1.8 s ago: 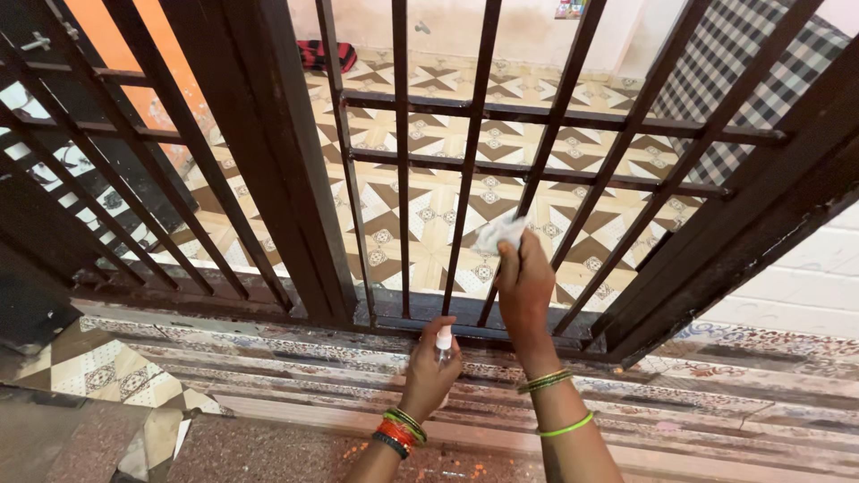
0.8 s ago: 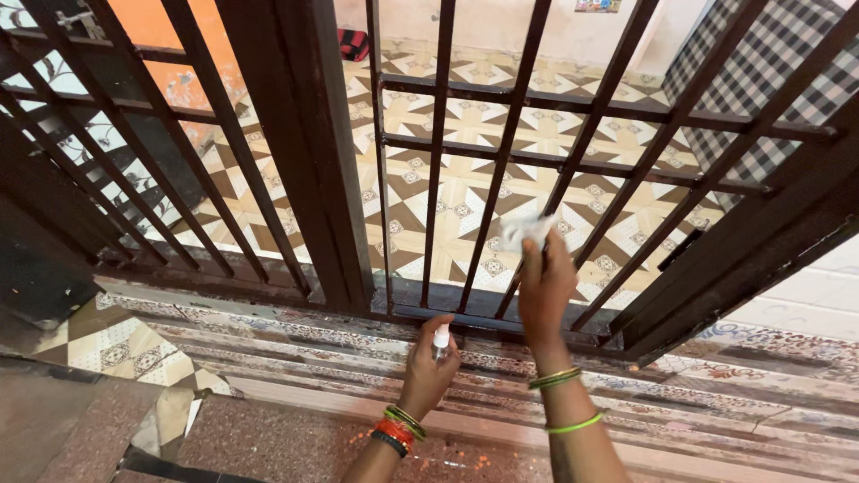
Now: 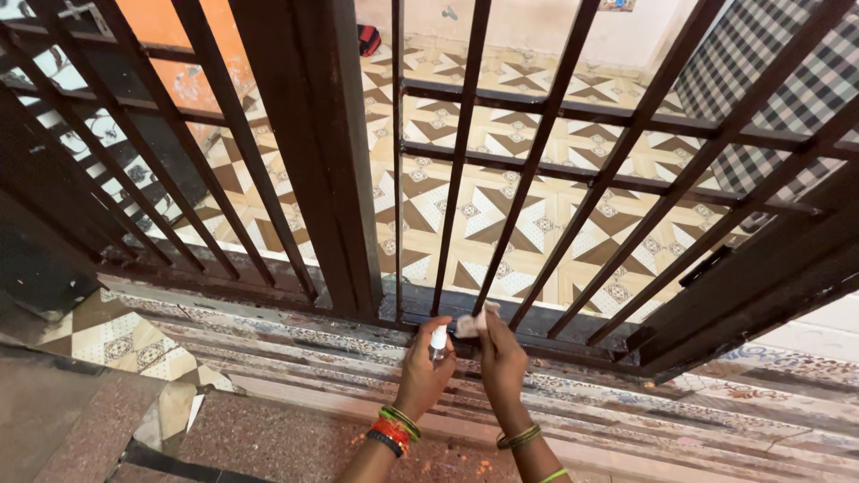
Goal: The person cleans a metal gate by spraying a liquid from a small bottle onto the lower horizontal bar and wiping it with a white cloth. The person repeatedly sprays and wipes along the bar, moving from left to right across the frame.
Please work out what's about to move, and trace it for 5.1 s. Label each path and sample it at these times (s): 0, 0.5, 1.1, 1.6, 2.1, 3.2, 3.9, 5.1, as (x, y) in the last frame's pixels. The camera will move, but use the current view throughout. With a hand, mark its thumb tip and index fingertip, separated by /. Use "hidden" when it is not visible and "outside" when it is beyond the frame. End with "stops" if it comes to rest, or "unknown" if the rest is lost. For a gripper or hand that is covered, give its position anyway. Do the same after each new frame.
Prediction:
small clear spray bottle with white cap: (438, 345) (435, 341) (429, 341) (418, 339) (411, 339) (418, 336) (420, 330) (396, 348)
white cloth: (475, 321) (495, 259) (482, 297) (486, 280) (489, 297) (530, 230) (495, 310) (494, 320)
left hand: (451, 355)/(447, 318) (449, 352)/(444, 315) (443, 352)/(440, 316) (433, 350)/(429, 315) (425, 350)/(421, 314) (433, 347)/(428, 311) (435, 337)/(427, 305) (412, 356)/(406, 322)
right hand: (483, 324)/(485, 309) (501, 262)/(502, 265) (493, 295)/(489, 299) (493, 281)/(497, 287) (492, 298)/(500, 301) (538, 227)/(537, 235) (499, 310)/(505, 315) (501, 329)/(503, 324)

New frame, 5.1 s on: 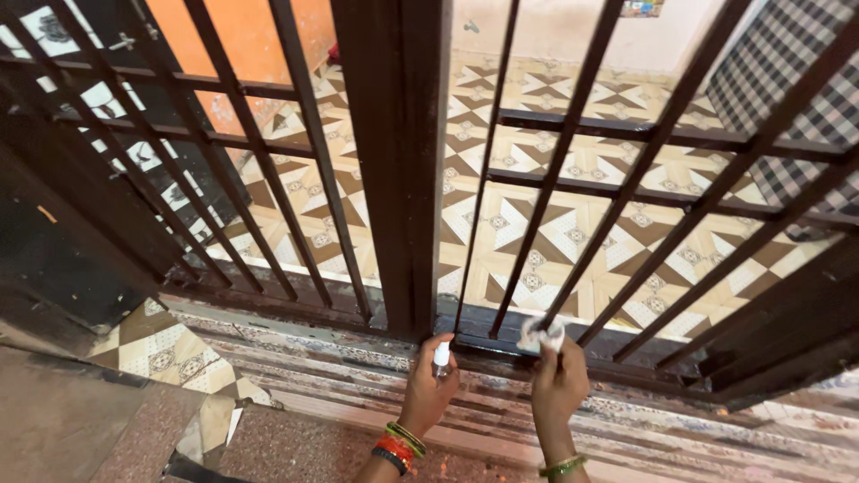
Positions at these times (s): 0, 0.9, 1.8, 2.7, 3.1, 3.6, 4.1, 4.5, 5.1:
small clear spray bottle with white cap: (440, 361) (441, 374) (440, 396) (433, 375) (421, 363) (437, 343) (439, 348) (428, 345) (434, 349)
white cloth: (541, 334) (523, 220) (471, 315) (496, 285) (479, 324) (499, 227) (477, 321) (503, 285) (489, 317)
left hand: (456, 370)/(450, 335) (455, 382)/(450, 348) (458, 404)/(446, 367) (452, 382)/(442, 345) (439, 373)/(429, 338) (451, 351)/(445, 317) (453, 356)/(447, 323) (442, 353)/(436, 321) (449, 360)/(444, 325)
right hand: (549, 344)/(551, 339) (541, 239)/(528, 231) (480, 314)/(485, 316) (499, 284)/(506, 288) (488, 326)/(487, 320) (506, 232)/(510, 233) (484, 324)/(494, 332) (509, 291)/(505, 296) (492, 315)/(498, 317)

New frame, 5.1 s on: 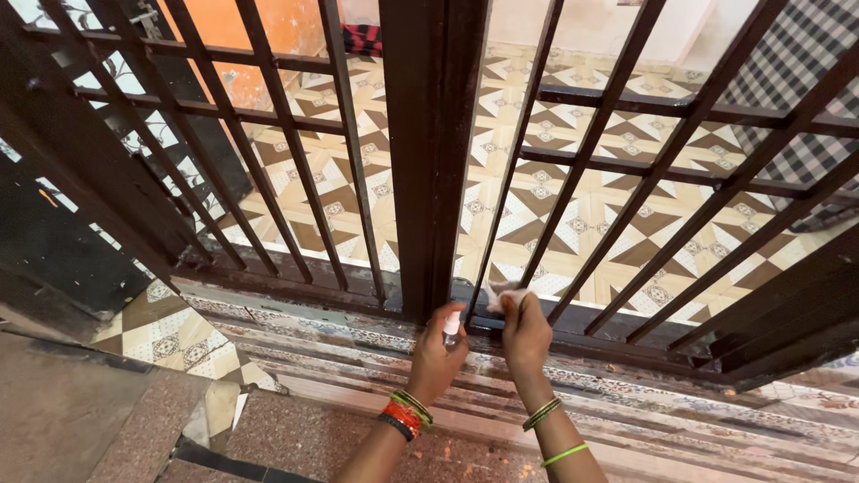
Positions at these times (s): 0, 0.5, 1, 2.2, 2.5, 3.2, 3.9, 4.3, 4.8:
small clear spray bottle with white cap: (451, 329) (447, 332) (432, 334) (431, 329) (433, 326) (427, 318) (406, 314) (396, 311) (399, 316)
white cloth: (505, 298) (497, 320) (500, 249) (501, 253) (521, 208) (493, 299) (500, 235) (504, 254) (490, 291)
left hand: (466, 340)/(461, 306) (460, 341)/(456, 307) (444, 345)/(440, 310) (446, 336)/(439, 305) (447, 334)/(442, 305) (441, 328)/(438, 294) (417, 326)/(417, 292) stops
right hand: (509, 296)/(513, 299) (507, 331)/(510, 315) (510, 242)/(500, 245) (502, 253)/(507, 251) (518, 210)/(530, 212) (489, 302)/(503, 307) (497, 234)/(510, 233) (499, 251)/(513, 256) (486, 287)/(506, 290)

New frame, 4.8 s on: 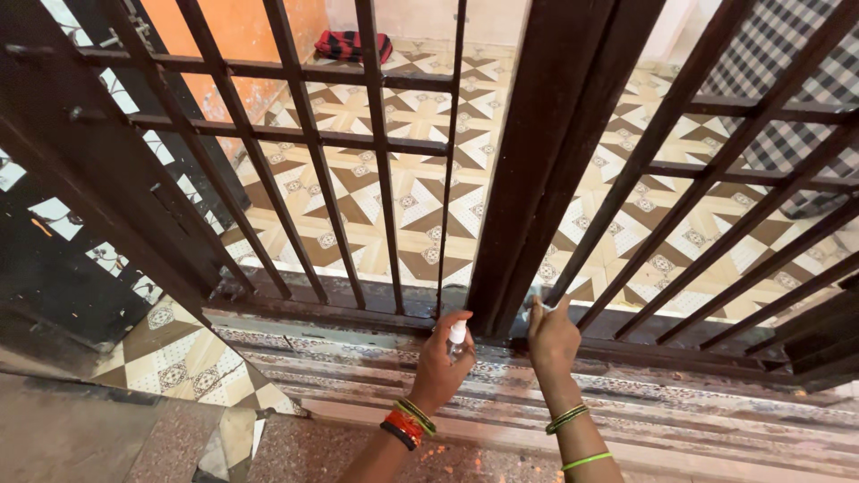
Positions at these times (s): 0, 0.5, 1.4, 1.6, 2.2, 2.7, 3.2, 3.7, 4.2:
small clear spray bottle with white cap: (456, 339) (458, 351) (454, 370) (450, 374) (431, 358) (418, 350) (421, 350) stops
white cloth: (540, 303) (541, 337) (535, 257) (492, 312) (516, 236) (474, 307) (499, 264) (481, 306) (485, 310)
left hand: (470, 350)/(467, 314) (471, 360)/(466, 325) (472, 380)/(463, 341) (466, 381)/(456, 345) (448, 362)/(439, 330) (435, 359)/(424, 325) (434, 358)/(431, 328) (443, 357)/(438, 328) (443, 352)/(436, 325)
right hand: (535, 300)/(556, 301) (535, 349)/(540, 334) (524, 271)/(526, 255) (495, 328)/(490, 318) (511, 255)/(510, 236) (472, 325)/(467, 309) (491, 272)/(495, 259) (485, 315)/(487, 308) (484, 312)/(497, 318)

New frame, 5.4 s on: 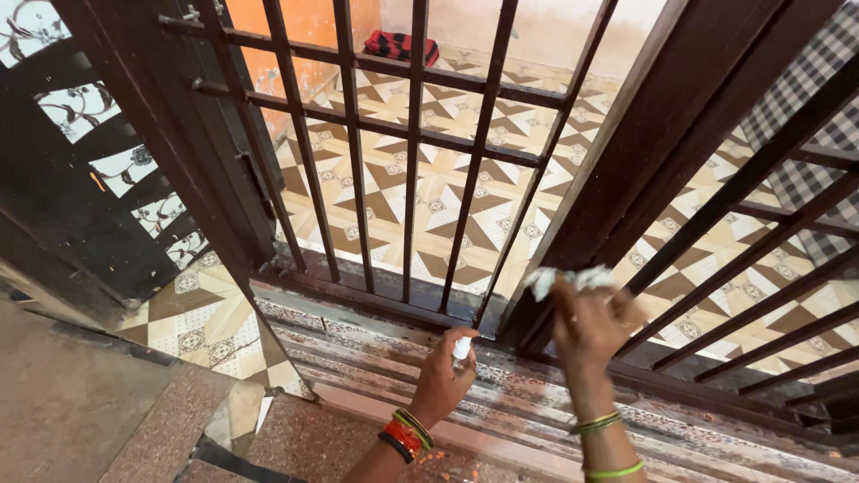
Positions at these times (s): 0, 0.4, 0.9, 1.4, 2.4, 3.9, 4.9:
small clear spray bottle with white cap: (460, 353) (463, 349) (467, 344) (460, 342) (462, 341) (439, 333) (431, 335)
white cloth: (566, 280) (584, 261) (509, 342) (547, 278) (542, 269) hidden (554, 314)
left hand: (472, 364)/(473, 332) (473, 360)/(474, 329) (479, 356)/(479, 323) (472, 350)/(472, 321) (474, 350)/(475, 322) (452, 342)/(450, 310) (444, 346)/(445, 314)
right hand: (552, 282)/(560, 281) (573, 266)/(572, 262) (507, 352)/(501, 340) (537, 282)/(534, 277) (530, 275)/(524, 260) (515, 316)/(513, 283) (539, 316)/(524, 285)

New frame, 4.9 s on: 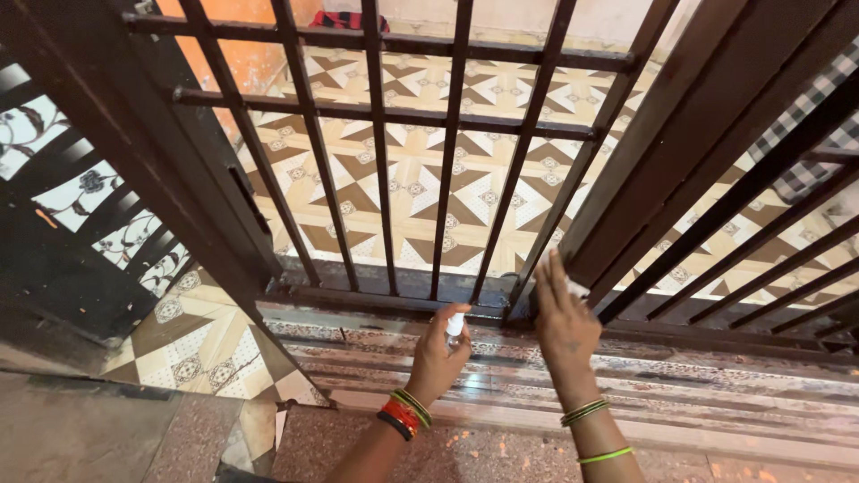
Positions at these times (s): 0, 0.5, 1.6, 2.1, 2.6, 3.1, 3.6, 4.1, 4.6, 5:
small clear spray bottle with white cap: (454, 330) (441, 335) (447, 344) (442, 330) (438, 321) (431, 318) (424, 320) (420, 318) (420, 317) (420, 308)
white cloth: (576, 288) (503, 321) (510, 264) (521, 254) (541, 248) (519, 276) (583, 192) (520, 288) (488, 294) (503, 213)
left hand: (467, 339)/(465, 306) (456, 342)/(451, 311) (464, 350)/(455, 319) (459, 334)/(450, 305) (454, 326)/(446, 295) (449, 325)/(439, 292) (443, 326)/(433, 294) (440, 326)/(430, 294) (438, 325)/(428, 293) (440, 311)/(429, 284)
right hand: (561, 293)/(541, 264) (506, 322)/(511, 304) (504, 268)/(515, 243) (508, 263)/(518, 259) (530, 251)/(545, 238) (514, 273)/(526, 281) (566, 198)/(576, 193) (514, 293)/(536, 291) (483, 300)/(489, 284) (511, 218)/(495, 228)

